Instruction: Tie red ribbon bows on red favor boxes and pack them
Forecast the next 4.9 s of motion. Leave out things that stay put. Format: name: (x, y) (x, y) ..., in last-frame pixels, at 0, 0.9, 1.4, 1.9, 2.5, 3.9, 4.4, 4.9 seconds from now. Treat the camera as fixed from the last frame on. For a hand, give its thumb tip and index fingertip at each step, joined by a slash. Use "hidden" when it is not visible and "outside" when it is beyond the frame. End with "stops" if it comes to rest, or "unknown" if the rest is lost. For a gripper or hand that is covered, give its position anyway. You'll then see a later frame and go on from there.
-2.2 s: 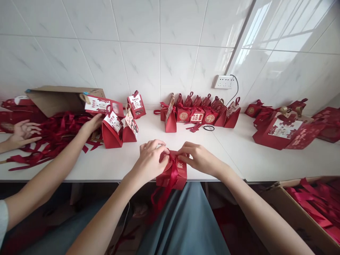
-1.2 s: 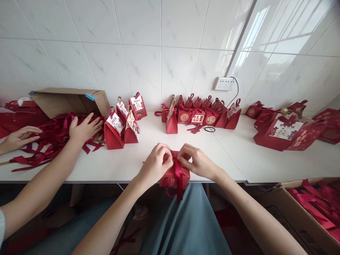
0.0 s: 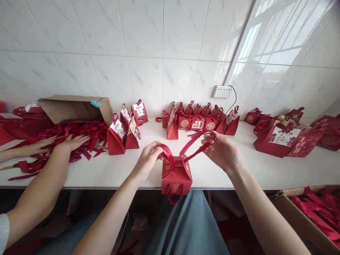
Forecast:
red square favor box with gold lettering: (176, 176) (176, 177) (176, 177) (176, 179) (176, 180) (172, 178) (163, 177) (172, 182)
red satin ribbon: (179, 154) (176, 161) (189, 138) (183, 116) (180, 121) (173, 136) (181, 135) (179, 139)
left hand: (164, 149)/(165, 152) (132, 137)/(128, 142) (169, 119)/(168, 124) (173, 125)/(175, 115) (185, 124)/(186, 127) (181, 130)/(188, 133) (179, 131)/(187, 135) (157, 132)/(160, 133)
right hand: (212, 133)/(212, 139) (223, 133)/(219, 134) (195, 119)/(196, 128) (189, 117)/(189, 120) (179, 125)/(181, 129) (182, 138)/(180, 134) unknown

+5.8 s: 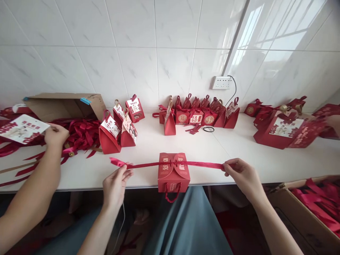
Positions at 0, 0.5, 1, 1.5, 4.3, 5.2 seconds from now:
left hand: (126, 165)/(125, 165) (161, 160)/(157, 175) (161, 163)/(153, 172) (160, 165)/(155, 176) (158, 167)/(158, 180) (158, 166)/(155, 179)
right hand: (225, 165)/(226, 167) (189, 153)/(191, 169) (190, 161)/(193, 170) (191, 167)/(193, 177) stops

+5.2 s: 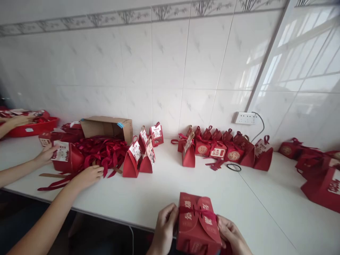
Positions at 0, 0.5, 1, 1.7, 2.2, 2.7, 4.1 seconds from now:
left hand: (179, 205)/(172, 220) (182, 208)/(175, 216) (183, 203)/(174, 213) (180, 204)/(173, 216) (182, 206)/(173, 216) (181, 205)/(174, 218) (185, 204)/(175, 212)
right hand: (218, 217)/(220, 236) (221, 211)/(224, 232) (221, 215)/(229, 236) (223, 222)/(226, 239) (223, 222)/(227, 238) (219, 219)/(225, 236) (218, 214)/(225, 232)

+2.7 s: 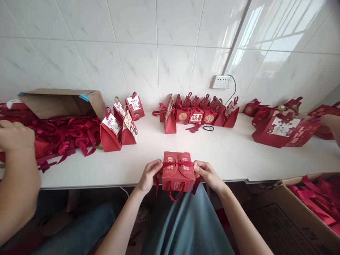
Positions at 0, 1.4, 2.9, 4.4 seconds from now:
left hand: (163, 163)/(158, 173) (165, 161)/(158, 169) (160, 163)/(154, 173) outside
right hand: (193, 165)/(197, 175) (192, 162)/(197, 172) (183, 176)/(183, 151) (184, 168)/(177, 161)

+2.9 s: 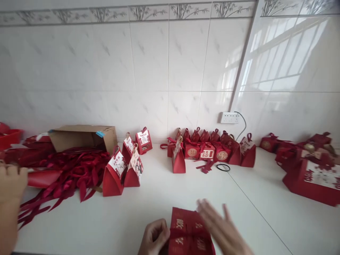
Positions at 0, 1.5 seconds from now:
red square favor box with gold lettering: (189, 232) (187, 243)
left hand: (170, 226)/(161, 239) outside/(14, 156)
right hand: (202, 253)/(199, 210) (202, 238)/(192, 222)

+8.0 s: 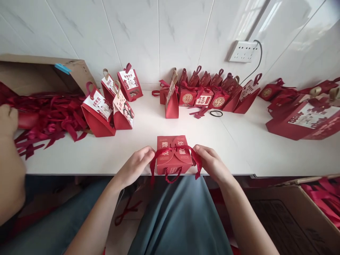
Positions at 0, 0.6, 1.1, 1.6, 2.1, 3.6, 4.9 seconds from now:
red satin ribbon: (174, 149) (172, 152) (170, 149) (167, 145) (173, 143) (173, 146) (172, 151)
left hand: (155, 149)/(156, 160) (156, 150)/(149, 158) (159, 146)/(152, 156) (158, 152)/(158, 152) (166, 140)/(174, 145) (171, 144)/(171, 153) (158, 150)/(160, 155)
right hand: (196, 145)/(194, 159) (190, 153)/(195, 158) (179, 148)/(177, 152) (176, 144)/(168, 142) (174, 144)/(174, 137) (181, 144)/(177, 145) (197, 153)/(187, 154)

